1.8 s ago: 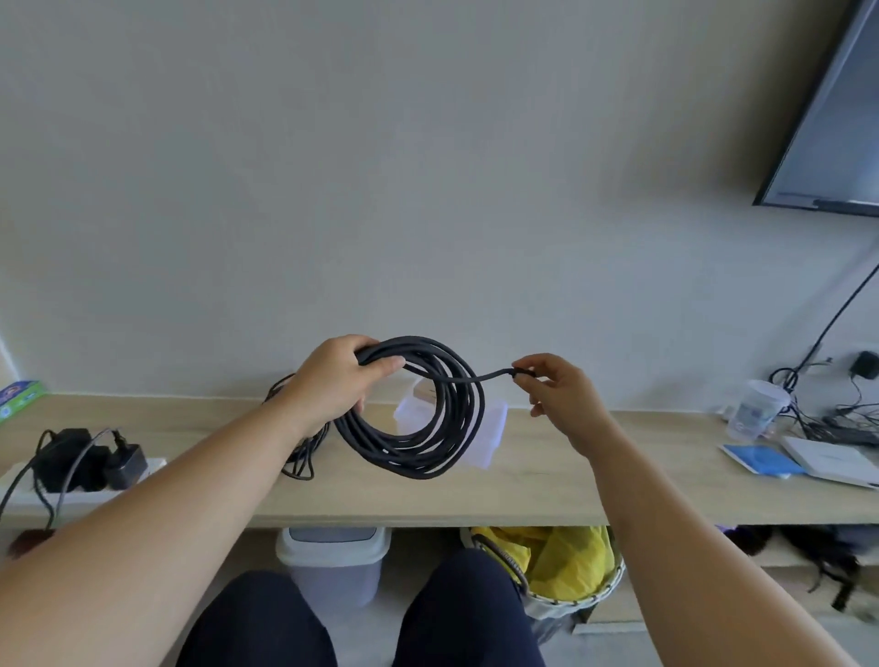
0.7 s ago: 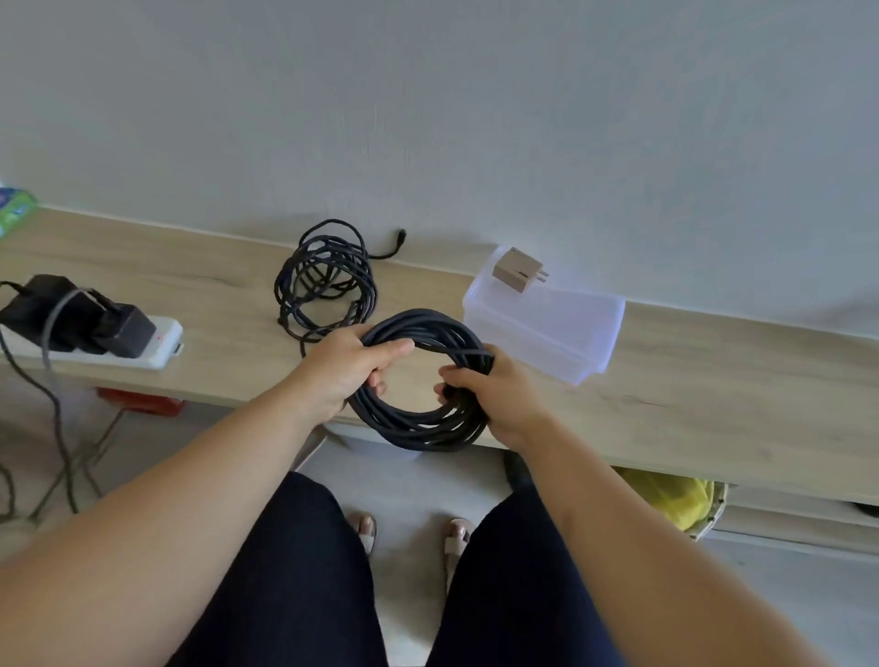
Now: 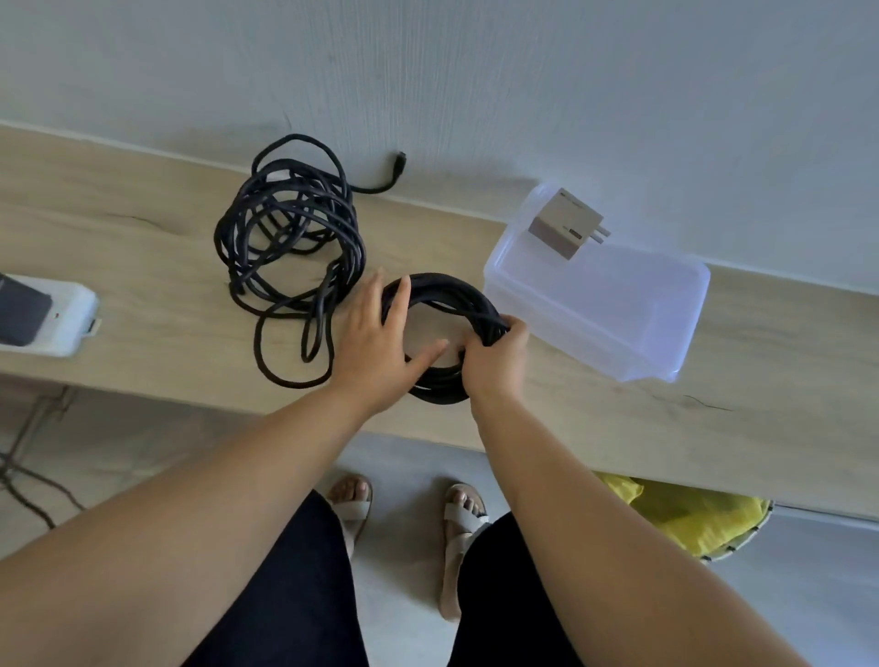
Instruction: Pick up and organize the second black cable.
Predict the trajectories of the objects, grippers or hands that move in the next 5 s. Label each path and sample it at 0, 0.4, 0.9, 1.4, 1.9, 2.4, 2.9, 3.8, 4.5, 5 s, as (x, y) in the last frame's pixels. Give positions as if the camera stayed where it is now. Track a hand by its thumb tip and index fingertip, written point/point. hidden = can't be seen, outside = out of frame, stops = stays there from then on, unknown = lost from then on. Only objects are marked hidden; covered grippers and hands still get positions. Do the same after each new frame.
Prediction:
tangled black cable: (291, 248) (291, 248) (288, 233) (294, 238) (255, 232) (458, 434) (700, 453) (577, 424) (566, 469) outside
left hand: (439, 338)/(398, 270) (447, 343)/(409, 276) (355, 249)/(310, 215) (366, 268)/(324, 232) (307, 246)/(306, 213) (461, 329)/(495, 381) (404, 273)/(398, 340) (369, 241)/(398, 314) (470, 279)/(353, 381) outside
right hand: (472, 332)/(491, 319) (467, 345)/(515, 311) (438, 367)/(452, 336) (437, 369)/(449, 340) (473, 320)/(477, 294) (567, 381)/(543, 414) outside/(870, 354) outside outside outside/(832, 216)

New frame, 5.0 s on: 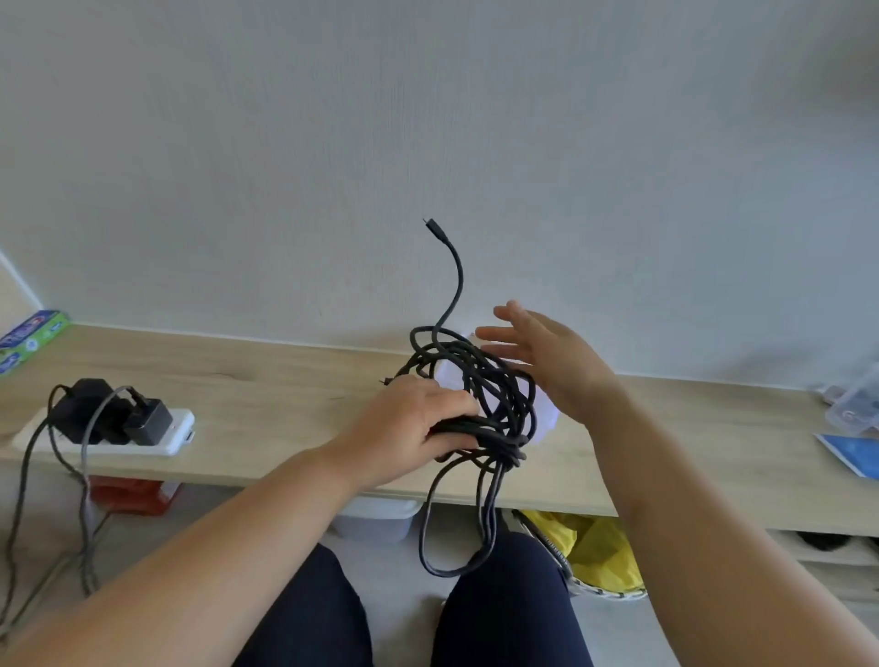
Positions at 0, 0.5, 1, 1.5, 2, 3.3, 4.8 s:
tangled black cable: (477, 406) (480, 414) (486, 420) (472, 414) (463, 400) (443, 363) (394, 365)
left hand: (483, 434)/(478, 420) (488, 456)/(481, 445) (483, 455)/(480, 449) (464, 419)/(466, 401) (436, 401)/(434, 395) (405, 335)/(419, 342) (327, 311)/(340, 324)
right hand: (505, 301)/(487, 309) (489, 321)/(480, 318) (479, 342)/(479, 357) (495, 341)/(481, 325) (511, 354)/(510, 362) (582, 366)/(593, 396) (549, 344)/(525, 353)

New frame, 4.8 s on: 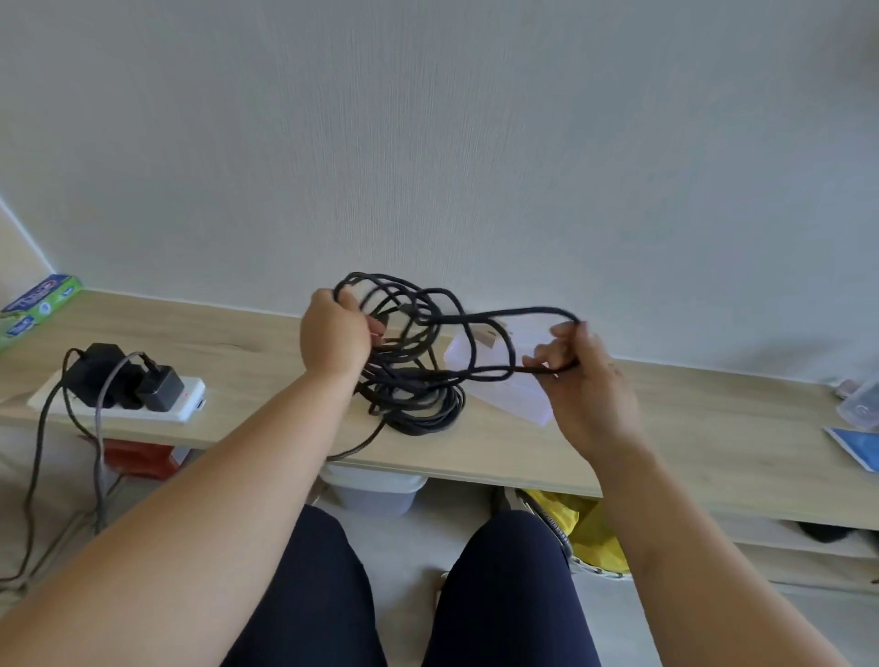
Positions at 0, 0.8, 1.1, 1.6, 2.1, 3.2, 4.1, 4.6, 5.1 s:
tangled black cable: (408, 341) (437, 345) (469, 357) (486, 398) (471, 405) (451, 437) (468, 380) (518, 364) (492, 337)
left hand: (341, 284)/(354, 299) (371, 279)/(393, 293) (460, 304)/(431, 276) (515, 369)/(516, 350) (482, 343)/(483, 358) (467, 330)/(468, 366) (422, 229)/(446, 275) (489, 328)/(492, 307) (437, 275)/(440, 282)
right hand: (568, 326)/(544, 333) (517, 324)/(505, 320) (558, 281)/(537, 298) (548, 273)/(522, 302) (576, 305)/(561, 319) (572, 187)/(537, 248) (467, 343)/(494, 324) (559, 303)/(549, 331) (590, 286)/(597, 289)

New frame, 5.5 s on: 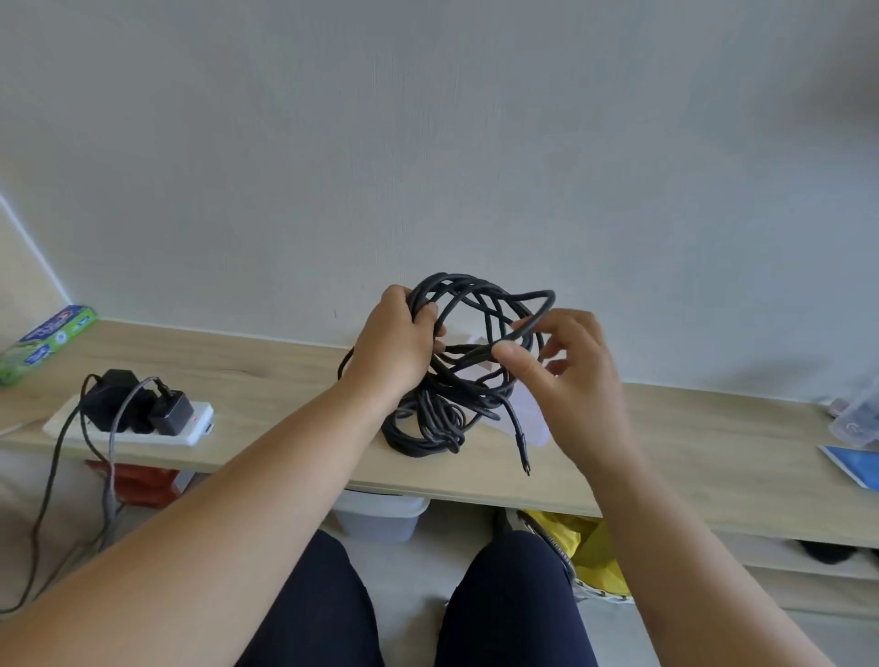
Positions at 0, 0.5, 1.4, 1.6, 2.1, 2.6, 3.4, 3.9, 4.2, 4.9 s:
tangled black cable: (467, 347) (428, 351) (424, 371) (396, 379) (419, 397) (375, 392) (421, 353) (444, 369) (455, 377) (506, 397)
left hand: (426, 293)/(428, 299) (393, 312)/(385, 303) (389, 335)/(377, 339) (359, 335)/(349, 341) (398, 349)/(386, 349) (331, 347)/(333, 353) (378, 323)/(376, 323) (429, 350)/(430, 334) (497, 411)/(500, 369) (494, 396)/(486, 410)
right hand: (486, 342)/(512, 321) (596, 320)/(571, 331) (507, 367)/(501, 360) (516, 382)/(518, 384) (486, 380)/(474, 403) (551, 397)/(530, 397) (493, 379)/(478, 380) (506, 383)/(501, 394) (507, 370)/(500, 382) (526, 357)/(512, 368)

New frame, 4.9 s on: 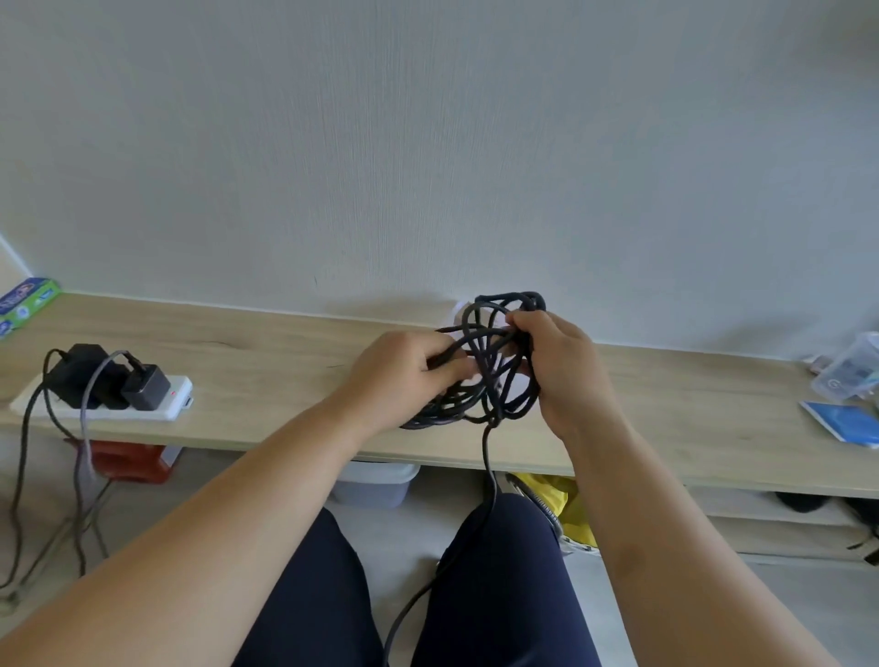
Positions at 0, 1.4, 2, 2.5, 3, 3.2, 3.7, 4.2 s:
tangled black cable: (492, 360) (495, 385) (527, 408) (507, 360) (490, 301) (480, 306) (449, 322) (422, 403)
left hand: (479, 359)/(471, 374) (448, 377)/(445, 332) (345, 305)/(364, 309) (350, 338)/(360, 359) (446, 315)/(385, 325) (419, 343)/(419, 354) (399, 277)/(397, 303) (420, 300)/(420, 330)
right hand: (513, 318)/(498, 329) (514, 336)/(500, 341) (552, 352)/(520, 367) (569, 276)/(544, 283) (602, 223)/(575, 218) (597, 248)/(576, 240) (564, 316)/(549, 339) (448, 349)/(443, 308)

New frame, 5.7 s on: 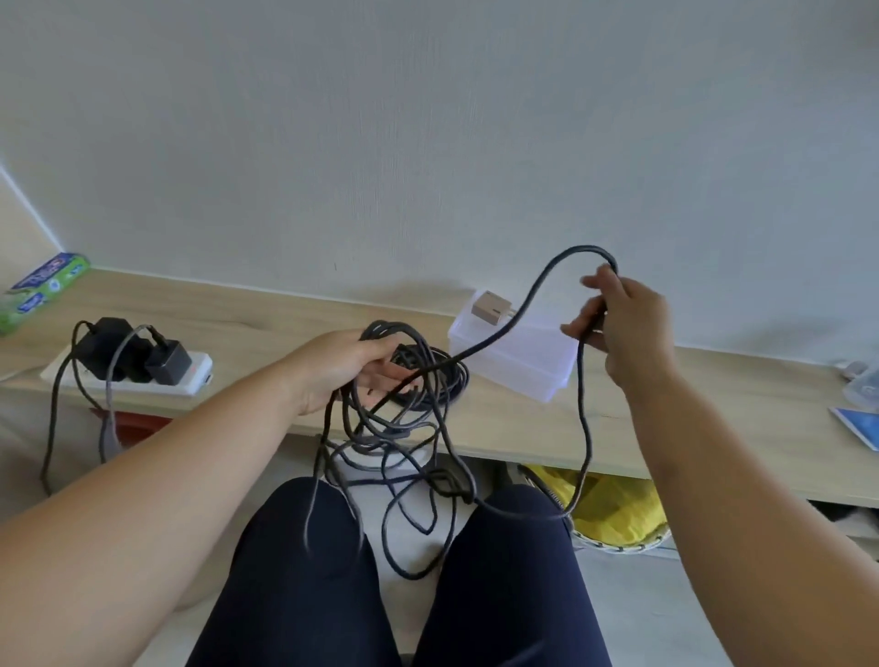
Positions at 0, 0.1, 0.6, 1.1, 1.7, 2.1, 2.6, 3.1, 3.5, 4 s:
tangled black cable: (398, 419) (390, 419) (397, 422) (383, 429) (404, 398) (374, 364) (349, 332) (379, 372) (392, 372) (388, 326)
left hand: (400, 339)/(389, 360) (393, 338)/(386, 359) (427, 332)/(428, 351) (388, 356)/(383, 378) (428, 313)/(413, 341) (353, 261)/(352, 290) (300, 219)/(311, 245) (429, 279)/(393, 259) (419, 298)/(431, 318) (376, 150)/(406, 155)
right hand: (600, 272)/(580, 287) (595, 299)/(574, 312) (429, 391)/(429, 325) (600, 277)/(584, 291) (458, 370)/(448, 317) (532, 344)/(508, 359) (570, 372)/(560, 389) (549, 272)/(549, 276) (541, 241)/(504, 241) (408, 327)/(408, 325)

